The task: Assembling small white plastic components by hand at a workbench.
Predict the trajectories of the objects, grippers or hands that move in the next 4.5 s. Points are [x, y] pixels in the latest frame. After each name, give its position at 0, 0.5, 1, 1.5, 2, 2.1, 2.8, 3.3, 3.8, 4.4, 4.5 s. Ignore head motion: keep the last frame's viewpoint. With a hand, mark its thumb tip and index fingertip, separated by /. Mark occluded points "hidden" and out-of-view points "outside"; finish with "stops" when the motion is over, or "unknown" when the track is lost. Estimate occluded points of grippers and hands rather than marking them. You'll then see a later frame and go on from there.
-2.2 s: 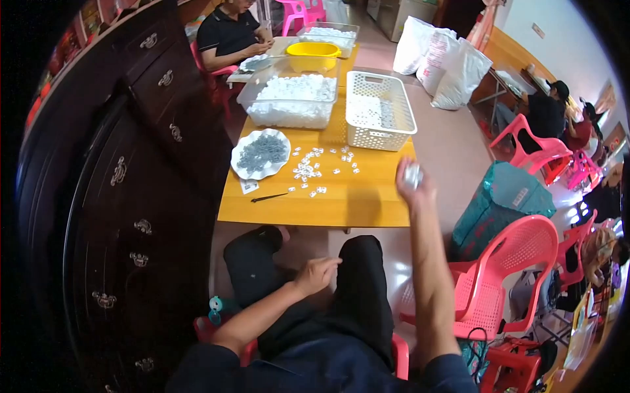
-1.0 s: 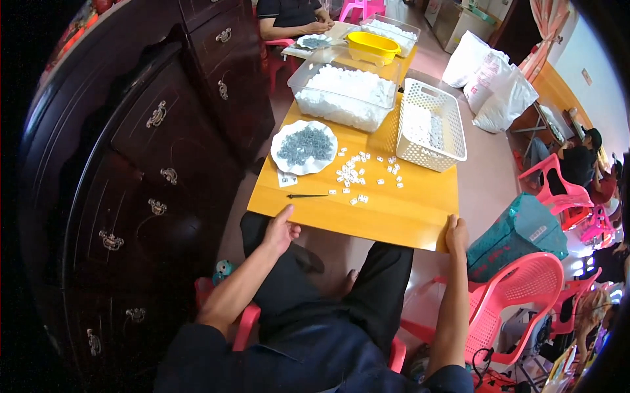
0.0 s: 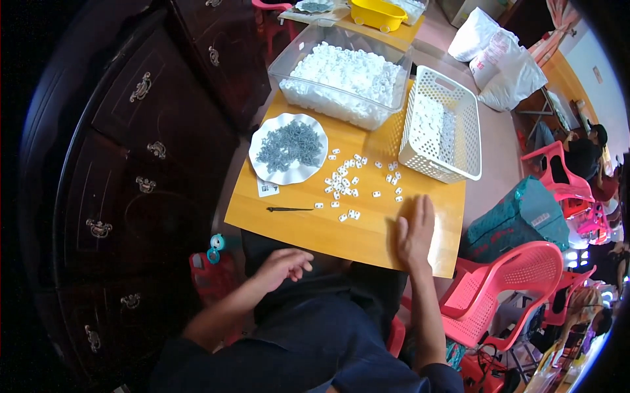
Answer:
handful of white plastic pieces: hidden hidden hidden hidden [376, 78] [389, 60] [400, 188] [381, 197] [384, 213] [395, 212] [394, 212]
left hand: [299, 253]/[309, 258] [345, 290]/[345, 286] [340, 288]/[337, 281] [339, 286]/[334, 279] [337, 288]/[333, 280] [337, 287]/[334, 280] [331, 287]/[327, 281] stops
right hand: [404, 218]/[423, 198] [359, 206]/[380, 177] [364, 79]/[379, 67] [361, 101]/[371, 96] [370, 74]/[377, 81] [384, 59]/[389, 69] [396, 185]/[397, 187] [384, 201]/[388, 194] [346, 226]/[365, 194] [374, 215]/[399, 190] [377, 214]/[402, 190]

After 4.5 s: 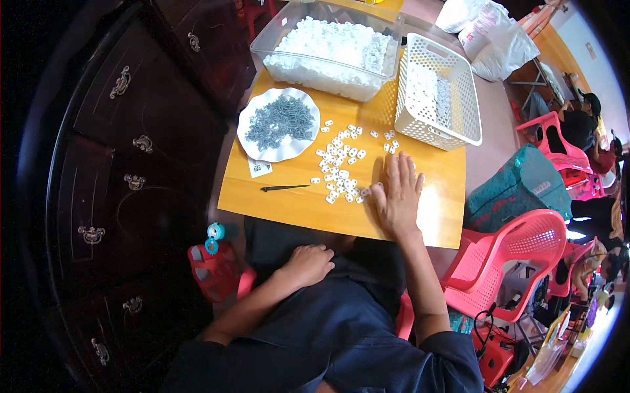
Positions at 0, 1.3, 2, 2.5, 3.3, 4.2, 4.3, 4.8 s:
pinch of small metal springs: hidden [269, 127] [362, 162] stops
small white plastic base piece: hidden hidden hidden hidden hidden [381, 179] [372, 182] [363, 205]
left hand: [331, 266]/[326, 260] [266, 134]/[266, 125] [357, 165]/[358, 160] [338, 157]/[338, 154] [352, 165]/[347, 164] [358, 173]/[356, 169] [363, 179]/[359, 174] [360, 207]/[360, 203]
right hand: [375, 185]/[398, 158] [426, 182]/[430, 165] [422, 180]/[421, 168] [422, 181]/[420, 168] [419, 179]/[418, 169] [387, 183]/[382, 179] [379, 182]/[369, 184] [368, 201]/[359, 211]

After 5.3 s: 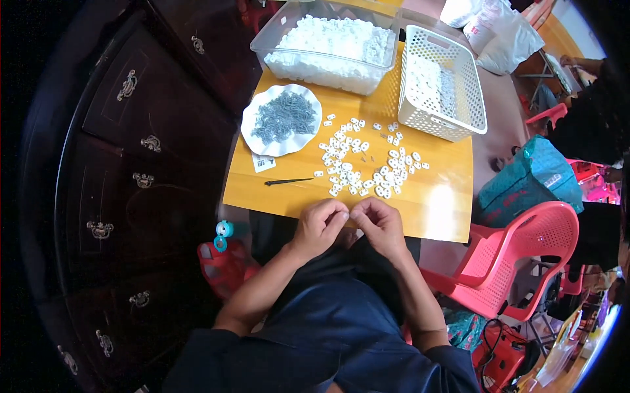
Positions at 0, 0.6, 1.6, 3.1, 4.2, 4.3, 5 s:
small white plastic base piece: [350, 213] [345, 213] [408, 182] [390, 208] [376, 210] stops
left hand: [345, 213]/[344, 212] [341, 212]/[338, 213] [346, 221]/[345, 219] [359, 219]/[358, 219] [370, 208]/[369, 207] stops
right hand: [355, 212]/[354, 215] [349, 216]/[350, 219] [413, 185]/[415, 184] [392, 208]/[392, 204] [378, 212]/[378, 207] stops

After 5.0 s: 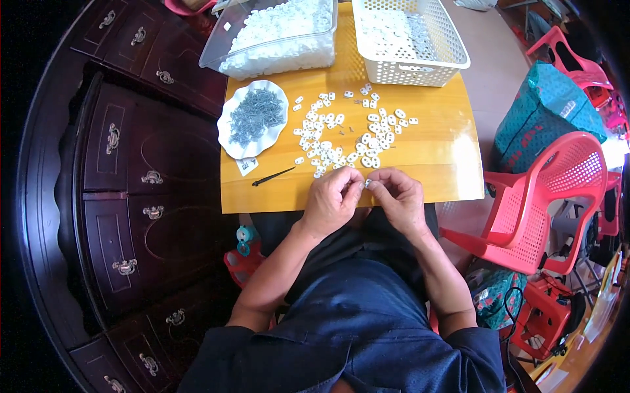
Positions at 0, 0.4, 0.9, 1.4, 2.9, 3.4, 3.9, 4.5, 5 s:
oval white plastic cover: hidden hidden [338, 153] [333, 148] [364, 178] [364, 179] [367, 183] stops
left hand: [359, 181]/[357, 180] [357, 183]/[357, 178] [329, 159]/[333, 147] [332, 150]/[329, 147] [363, 186]/[363, 171] [365, 187]/[364, 172] [365, 189]/[367, 175] [362, 190]/[365, 180] [360, 191]/[363, 179]

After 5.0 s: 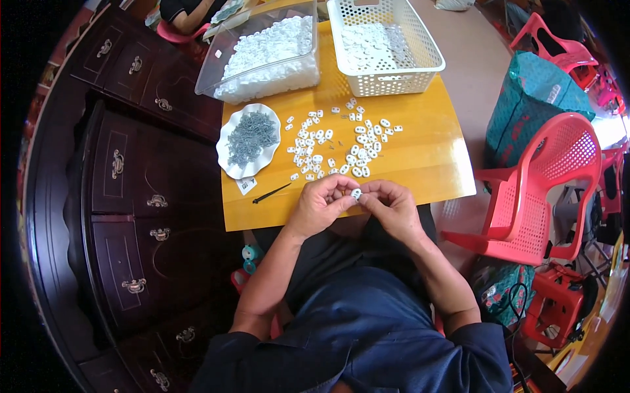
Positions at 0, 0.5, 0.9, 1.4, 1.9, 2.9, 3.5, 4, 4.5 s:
small white plastic base piece: [357, 195] [356, 193] [358, 196] [361, 191] [363, 194] [390, 178] [424, 166] stops
oval white plastic cover: [356, 194] [355, 192] [357, 195] [361, 190] [363, 194] [390, 178] [424, 166] stops
left hand: [354, 200]/[356, 189] [353, 198]/[355, 187] [354, 200]/[357, 189] [363, 199]/[363, 178] [365, 199]/[364, 184] [333, 172]/[333, 165] [335, 156]/[333, 158] [334, 157]/[332, 158] [340, 157]/[334, 158]
right hand: [362, 197]/[358, 192] [361, 195]/[358, 190] [362, 195]/[358, 190] [368, 187]/[362, 190] [371, 187]/[363, 193] [396, 176]/[396, 180] [430, 159]/[435, 158] [379, 168]/[382, 166] [368, 173]/[374, 169]

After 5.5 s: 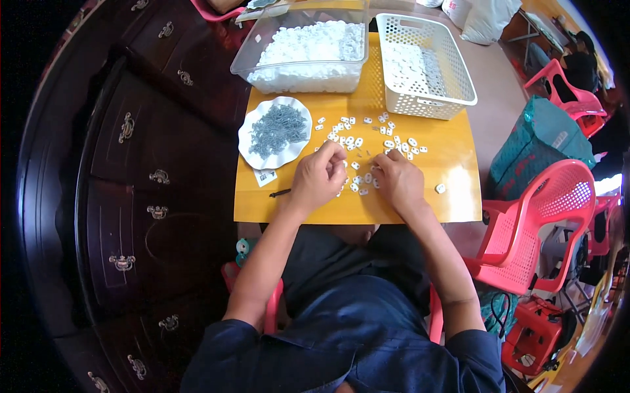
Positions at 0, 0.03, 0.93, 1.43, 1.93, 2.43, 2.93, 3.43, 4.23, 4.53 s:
small white plastic base piece: [375, 168] [375, 168] [382, 167] [397, 180] [399, 183] [395, 180] [380, 186] [368, 189] [370, 180] [378, 183]
left hand: [340, 166]/[340, 162] [338, 168]/[339, 164] [362, 174]/[361, 171] [374, 171]/[375, 168] [370, 171]/[371, 172] [376, 172]/[373, 170] [377, 189]/[380, 185] [363, 194]/[365, 190] [361, 178]/[361, 178] [376, 188]/[375, 188]
right hand: [376, 170]/[378, 166] [376, 170]/[378, 166] [383, 167]/[387, 163] [403, 181]/[405, 178] [405, 183]/[408, 179] [399, 182]/[400, 177] [383, 186]/[378, 187] [372, 190]/[364, 195] [376, 177]/[370, 179] [386, 180]/[384, 182]

